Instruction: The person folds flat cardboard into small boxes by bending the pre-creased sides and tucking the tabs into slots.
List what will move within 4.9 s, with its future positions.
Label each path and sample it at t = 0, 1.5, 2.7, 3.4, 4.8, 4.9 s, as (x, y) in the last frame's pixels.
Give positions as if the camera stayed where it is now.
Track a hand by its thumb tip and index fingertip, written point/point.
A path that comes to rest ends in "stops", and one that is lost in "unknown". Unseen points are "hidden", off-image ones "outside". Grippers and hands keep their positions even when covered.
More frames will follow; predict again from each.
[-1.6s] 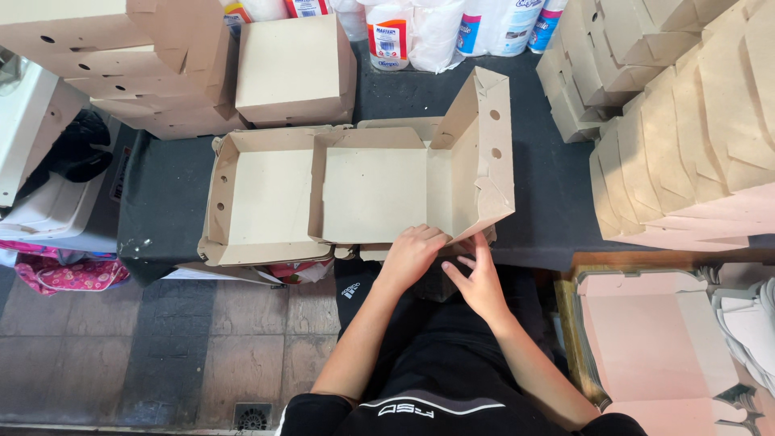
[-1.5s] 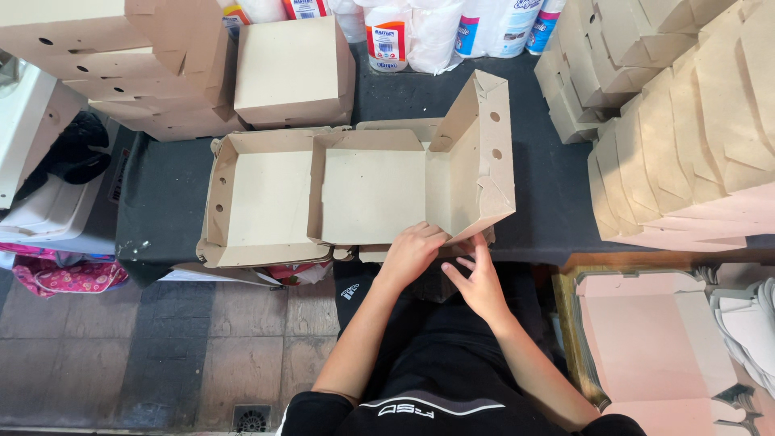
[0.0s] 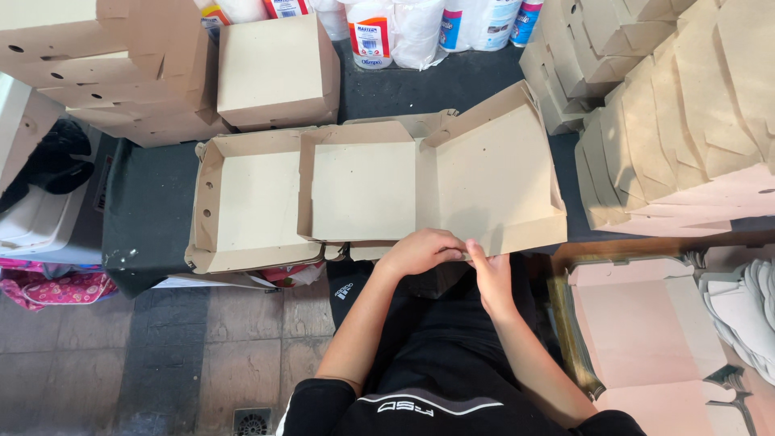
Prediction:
left hand: (462, 253)/(465, 252) (449, 142)/(445, 141) (456, 158)/(444, 144) (402, 252)/(399, 249) (322, 249)/(324, 249) (324, 249)/(325, 250)
right hand: (468, 240)/(494, 220) (474, 264)/(484, 252) (466, 264)/(472, 252) (432, 274)/(424, 268) (475, 236)/(450, 242) (474, 236)/(450, 241)

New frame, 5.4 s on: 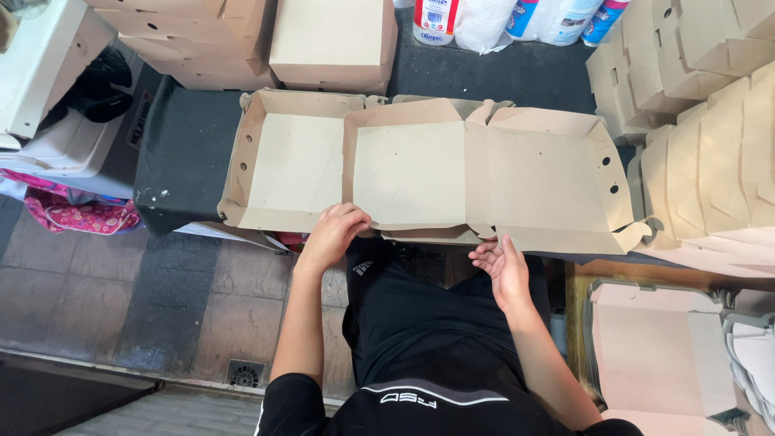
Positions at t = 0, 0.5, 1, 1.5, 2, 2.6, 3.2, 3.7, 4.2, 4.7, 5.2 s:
brown cardboard clamshell box: (477, 176) (479, 176) (477, 175) (478, 175) (478, 176) (477, 175) (477, 176) (478, 174) (472, 173) (408, 170) (377, 169)
left hand: (369, 226)/(367, 227) (376, 227)/(372, 229) (375, 235)/(369, 228) (376, 229)/(371, 230) (379, 230)/(372, 228) (378, 229)/(371, 229) (377, 224)/(369, 223) (379, 223)/(370, 218) (333, 206)/(336, 186) (265, 213)/(268, 196) (233, 205)/(245, 184)
right hand: (508, 236)/(486, 240) (505, 237)/(487, 239) (505, 238)/(486, 243) (504, 236)/(486, 240) (504, 236)/(487, 238) (504, 237)/(487, 239) (503, 237)/(485, 243) (502, 238)/(483, 247) (498, 237)/(479, 248) (437, 240)/(419, 260) (411, 258)/(399, 258)

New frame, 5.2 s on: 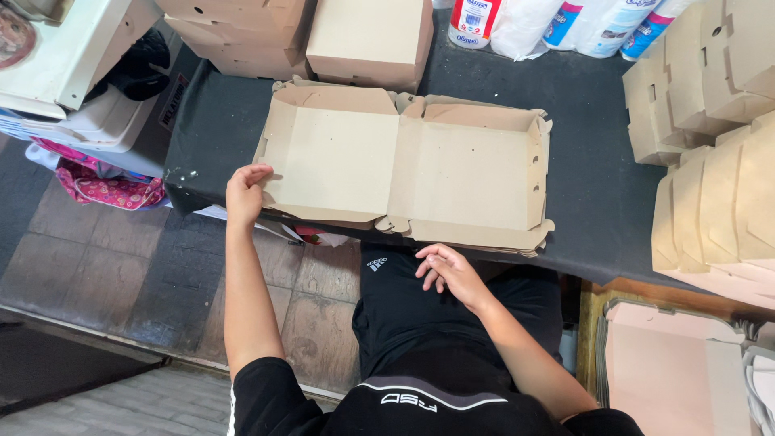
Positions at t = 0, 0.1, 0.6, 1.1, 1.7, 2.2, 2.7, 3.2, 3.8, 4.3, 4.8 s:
left hand: (258, 189)/(271, 170) (258, 186)/(273, 166) (333, 160)/(333, 158) (450, 163)/(455, 134) (473, 147)/(463, 119) (459, 153)/(457, 128) (350, 154)/(336, 141) (319, 160)/(296, 141) (317, 159)/(293, 139) stops
right hand: (429, 256)/(417, 255) (439, 252)/(428, 249) (492, 224)/(489, 212) (505, 235)/(501, 219) (505, 238)/(502, 218) (509, 239)/(504, 221) (494, 235)/(488, 225) (414, 228)/(399, 226) (369, 177)/(357, 189) (269, 61)/(252, 16) outside

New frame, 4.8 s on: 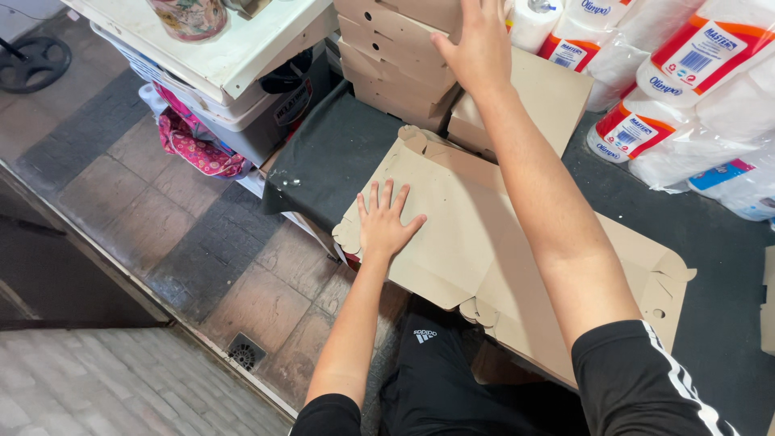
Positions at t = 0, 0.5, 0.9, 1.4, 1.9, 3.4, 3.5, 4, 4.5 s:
brown cardboard clamshell box: (417, 12) (411, 14) (407, 16) (439, 68) (561, 218) (619, 334) (618, 332) (628, 340) (570, 340)
right hand: (434, 31)/outside (435, 41)/outside (447, 48)/(439, 6) (503, 138)/(537, 78) (615, 266)/(678, 221) (638, 399)/(671, 359) (632, 399)/(671, 358) (670, 405)/(694, 365) (733, 409)/(718, 379)

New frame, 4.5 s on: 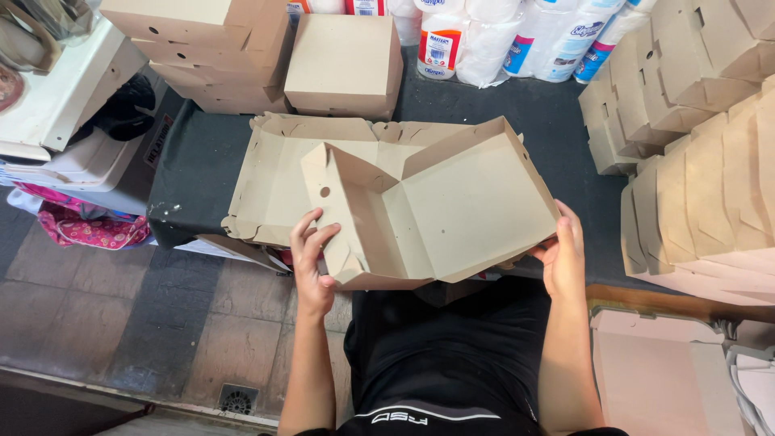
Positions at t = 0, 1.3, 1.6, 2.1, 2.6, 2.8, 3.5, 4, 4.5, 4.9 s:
brown cardboard clamshell box: (418, 218) (398, 200) (399, 200) (397, 201) (391, 201) (390, 201) (393, 202) stops
left hand: (333, 291)/(340, 225) (478, 284)/(481, 274) (485, 289)/(483, 285) (482, 279)/(474, 281) (478, 287)/(469, 285) (478, 286)/(470, 286) (474, 295)/(472, 290) (471, 303)/(469, 299) (463, 312)/(463, 300) (463, 306)/(463, 301)
right hand: (563, 217)/(556, 203) (513, 271)/(525, 244) (506, 278)/(523, 248) (499, 279)/(519, 248) (499, 277)/(513, 245) (498, 278)/(512, 246) (516, 251)/(517, 228) (509, 190)/(513, 181) (513, 192)/(511, 190) (509, 200)/(514, 193)

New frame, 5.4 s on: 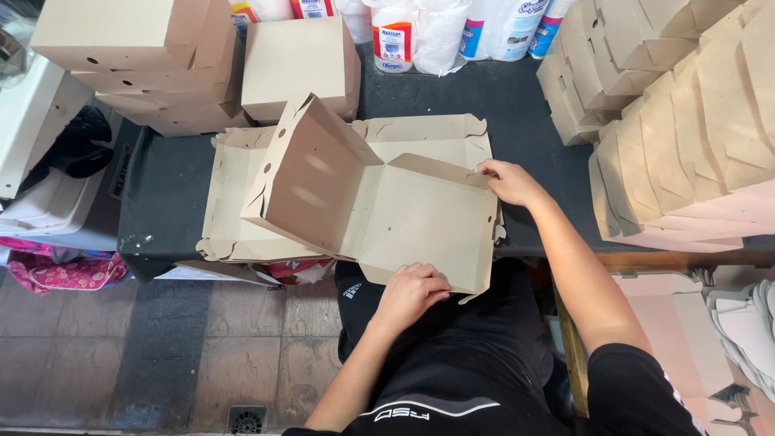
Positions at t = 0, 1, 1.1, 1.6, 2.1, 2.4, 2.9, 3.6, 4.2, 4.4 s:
brown cardboard clamshell box: (369, 206) (376, 209) (377, 209) (374, 207) (381, 209) stops
right hand: (491, 184)/(479, 176) (476, 187)/(470, 181) (476, 189)/(471, 181) (468, 178)/(472, 175) (464, 173)/(471, 169) (465, 176)/(473, 170) (466, 174)/(473, 171) (468, 167)/(467, 170) (468, 168)/(467, 169) (470, 174)/(467, 169)

